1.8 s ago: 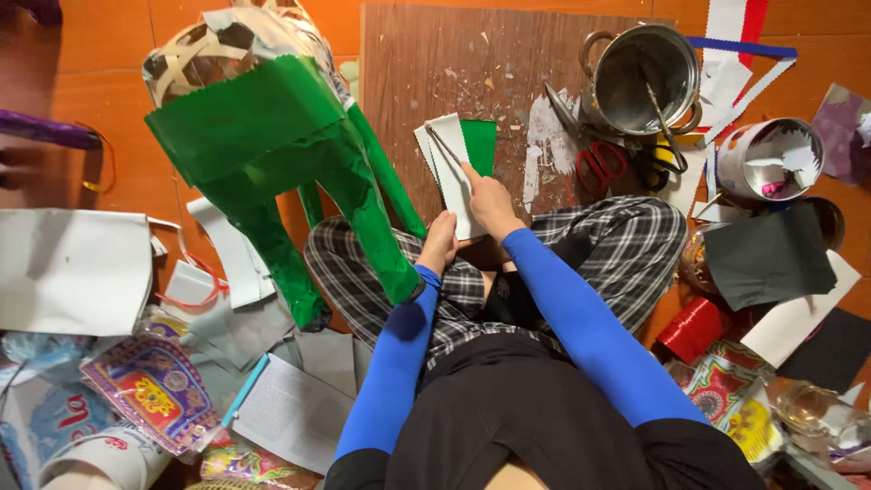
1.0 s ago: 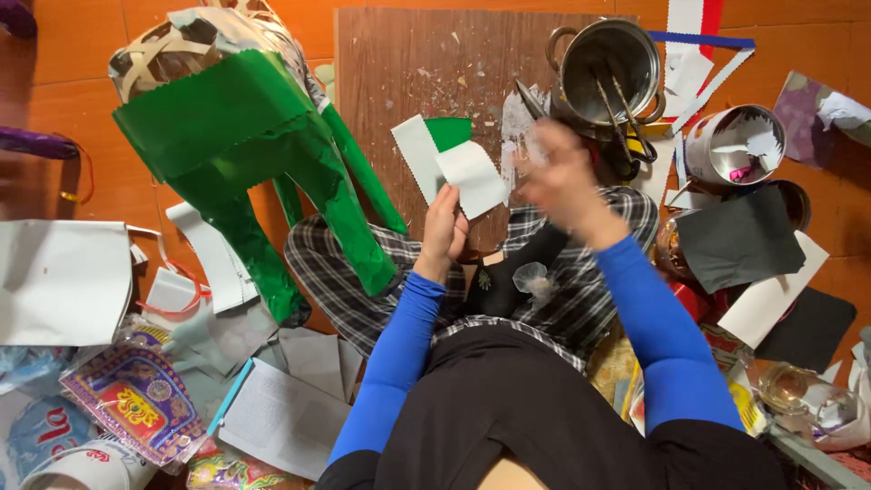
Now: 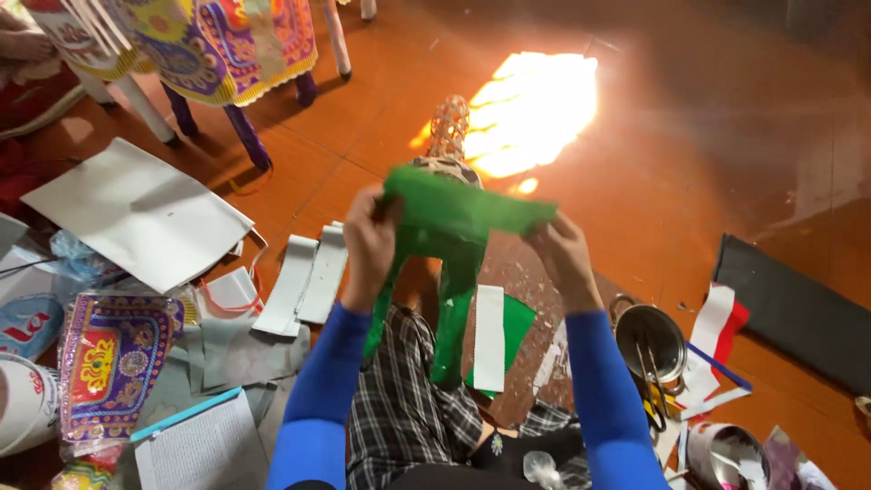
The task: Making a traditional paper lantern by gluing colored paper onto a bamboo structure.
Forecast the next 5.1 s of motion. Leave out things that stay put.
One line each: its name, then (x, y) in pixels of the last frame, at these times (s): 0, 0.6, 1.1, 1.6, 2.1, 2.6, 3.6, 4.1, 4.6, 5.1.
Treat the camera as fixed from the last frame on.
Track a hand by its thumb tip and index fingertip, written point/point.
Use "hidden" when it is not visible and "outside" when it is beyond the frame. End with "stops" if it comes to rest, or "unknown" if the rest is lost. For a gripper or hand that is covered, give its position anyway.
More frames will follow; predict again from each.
bamboo horse frame with green paper legs: (438, 225) (451, 217) (460, 218) (459, 218) (462, 216) (469, 209) (602, 215) (629, 209) (610, 207) (610, 207)
green paper strip with white back: (470, 204) (459, 178) (462, 188) (457, 190) (456, 190) (456, 184) hidden hidden hidden hidden
left hand: (401, 200)/(396, 191) (397, 181)/(406, 159) (402, 192)/(413, 180) (393, 204)/(416, 213) (392, 202)/(417, 213) (390, 203)/(412, 206) (515, 264)/(505, 255) (540, 239)/(536, 234) (499, 276)/(491, 254) (480, 348)/(468, 345)
right hand: (540, 218)/(529, 208) (512, 189)/(506, 201) (511, 206)/(505, 188) (507, 213)/(500, 193) (502, 212)/(501, 189) (513, 221)/(502, 205) (558, 302)/(556, 287) (575, 293)/(572, 280) (550, 330)/(565, 322) (483, 368)/(482, 360)

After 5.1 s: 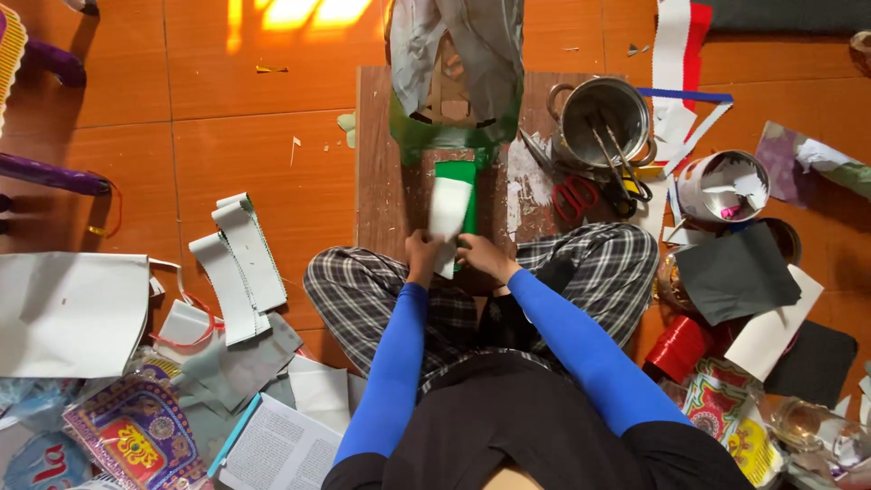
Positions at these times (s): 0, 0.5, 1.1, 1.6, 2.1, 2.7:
thin glue stick applicator: (607, 158) (607, 158) (607, 158) (607, 158) (607, 158) (608, 126)
green paper strip with white back: (461, 180) (449, 187) (452, 205) (453, 246) (507, 237) (501, 244)
white-backed serrated paper strips: (446, 225) (435, 208) (431, 214) (427, 211) (511, 212) (513, 219)
left hand: (443, 233)/(432, 236) (435, 206)/(428, 212) (443, 211)/(439, 205) (447, 214)/(461, 213) (485, 247)/(489, 236) (472, 232)/(471, 221)
right hand: (456, 249)/(453, 240) (464, 211)/(469, 215) (472, 202)/(472, 191) (471, 209)/(472, 215) (518, 189)/(514, 181) (617, 151)/(627, 137)

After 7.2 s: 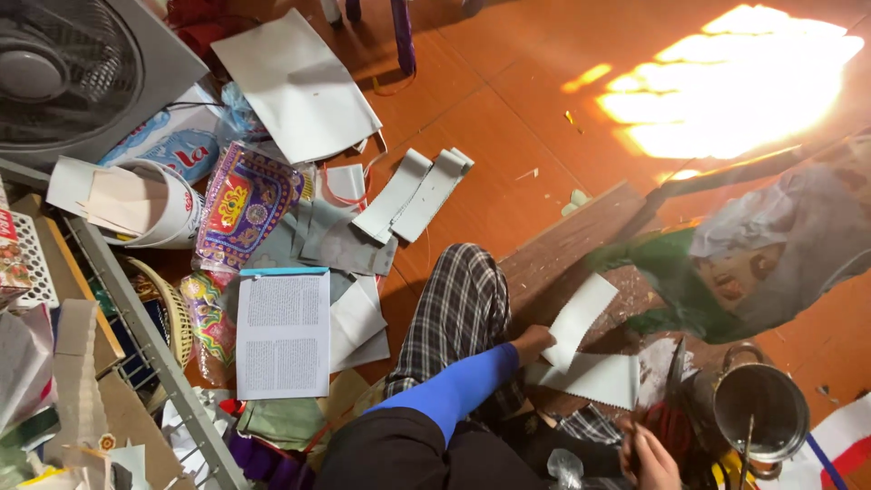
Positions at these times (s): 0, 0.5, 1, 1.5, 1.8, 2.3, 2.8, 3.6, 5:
thin glue stick applicator: (633, 442) (595, 373) (594, 358) (576, 379) (565, 390) (549, 409) (592, 408) (765, 403) hidden
green paper strip with white back: (578, 320) (576, 339) (567, 351) (581, 334) (581, 333) (570, 336) (577, 336) (579, 347) (570, 360)
left hand: (548, 356)/(554, 349) (555, 358)/(561, 355) (547, 370)/(555, 370) (552, 348)/(563, 353) (560, 348)/(568, 352) (559, 347)/(567, 347) (559, 351)/(564, 353) (558, 364)/(563, 368) (548, 375)/(554, 378)
right hand: (639, 435)/(625, 422) (601, 419)/(603, 415) (614, 396)/(613, 379) (579, 431)/(578, 426) (577, 444)/(578, 433) (566, 451)/(566, 438) (726, 489)/(727, 478) outside (612, 407)/(624, 388)

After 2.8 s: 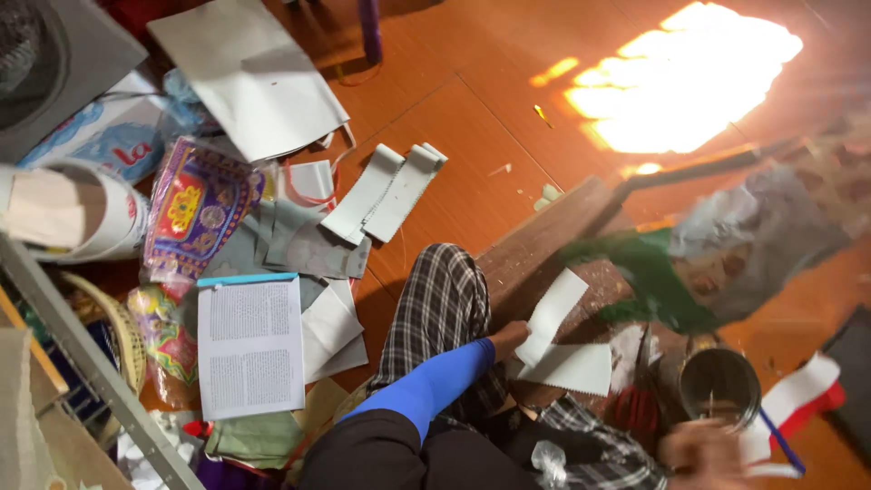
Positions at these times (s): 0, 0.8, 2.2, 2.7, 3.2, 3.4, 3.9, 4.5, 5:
thin glue stick applicator: (580, 386) (866, 384) hidden hidden hidden hidden (703, 416) stops
green paper strip with white back: (551, 316) (554, 326) (546, 339) (545, 315) (541, 330) (552, 349) (579, 356) (560, 365) (567, 361)
left hand: (535, 332)/(540, 333) (535, 344)/(540, 348) (526, 355)/(532, 358) (538, 324)/(551, 331) (530, 340)/(537, 340) (548, 332)/(556, 336) (556, 321)/(559, 311) (558, 355)/(559, 353) (560, 358)/(558, 348)
right hand: (696, 452)/(696, 441) outside (588, 382)/(599, 362) (624, 444)/(627, 423) (661, 410)/(675, 390) (550, 386)/(562, 357) (591, 376)/(600, 376) (574, 374)/(580, 371) (577, 373)/(582, 373)

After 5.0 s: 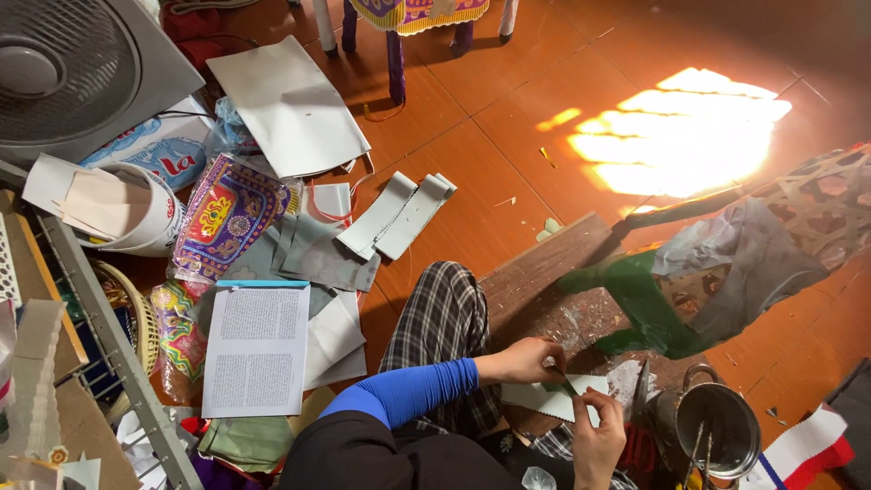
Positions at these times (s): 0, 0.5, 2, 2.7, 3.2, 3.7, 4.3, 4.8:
bamboo horse frame with green paper legs: (728, 265) (728, 265) (728, 265) (728, 265) (728, 265) (728, 265) (728, 265) (746, 286)
green paper strip with white back: (568, 387) (573, 391) (601, 370) (651, 317) (676, 316) (683, 316) (664, 313) (682, 312)
left hand: (561, 383)/(559, 373) (565, 389)/(562, 375) (546, 325)/(555, 321) (580, 265)/(582, 267) (636, 248)/(639, 251) (652, 249)/(641, 257) (635, 247)/(639, 236) (650, 262)/(665, 248)
right hand: (577, 398)/(581, 399) (572, 396)/(596, 386) (628, 420)/(635, 413) (701, 383)/(695, 387) (735, 365)/(721, 361) (739, 353)/(722, 353) (735, 352)/(730, 345) (708, 348)/(738, 333)

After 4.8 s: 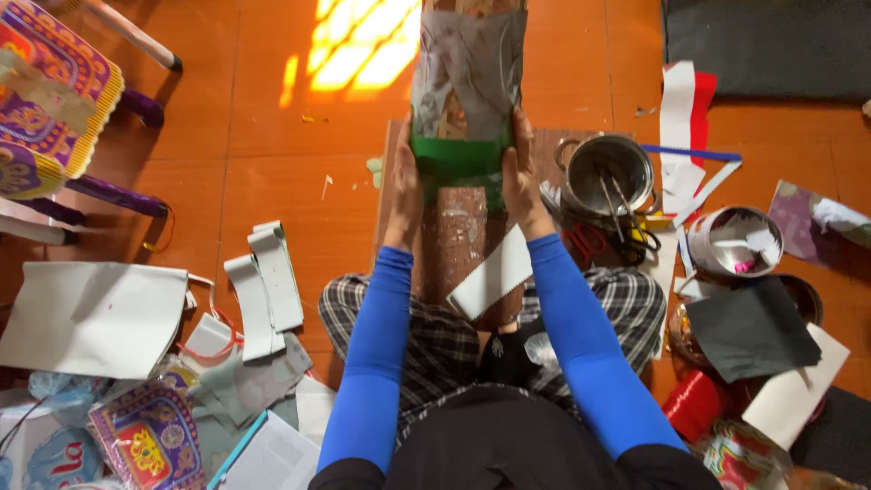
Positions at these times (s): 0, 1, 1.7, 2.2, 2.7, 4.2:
bamboo horse frame with green paper legs: (465, 88) (407, 74) stops
thin glue stick applicator: (610, 207) (586, 173) (597, 179) (577, 197) (493, 236) (466, 211)
green paper strip with white back: (460, 154) (455, 128) stops
white-backed serrated paper strips: (493, 275) (486, 253) (508, 256) stops
green paper strip with white back: hidden hidden (485, 245) (451, 239) (459, 235) (466, 240)
left hand: (403, 145)/(407, 113) (461, 284)/(447, 268) (453, 263)/(457, 258) (455, 264)/(453, 260) (457, 262)/(455, 263) (459, 266)/(472, 262)
right hand: (510, 147)/(519, 107) (582, 185)/(601, 152) (621, 191)/(626, 184) (585, 211)/(582, 199) (523, 262)/(511, 242) (486, 245)/(480, 224)

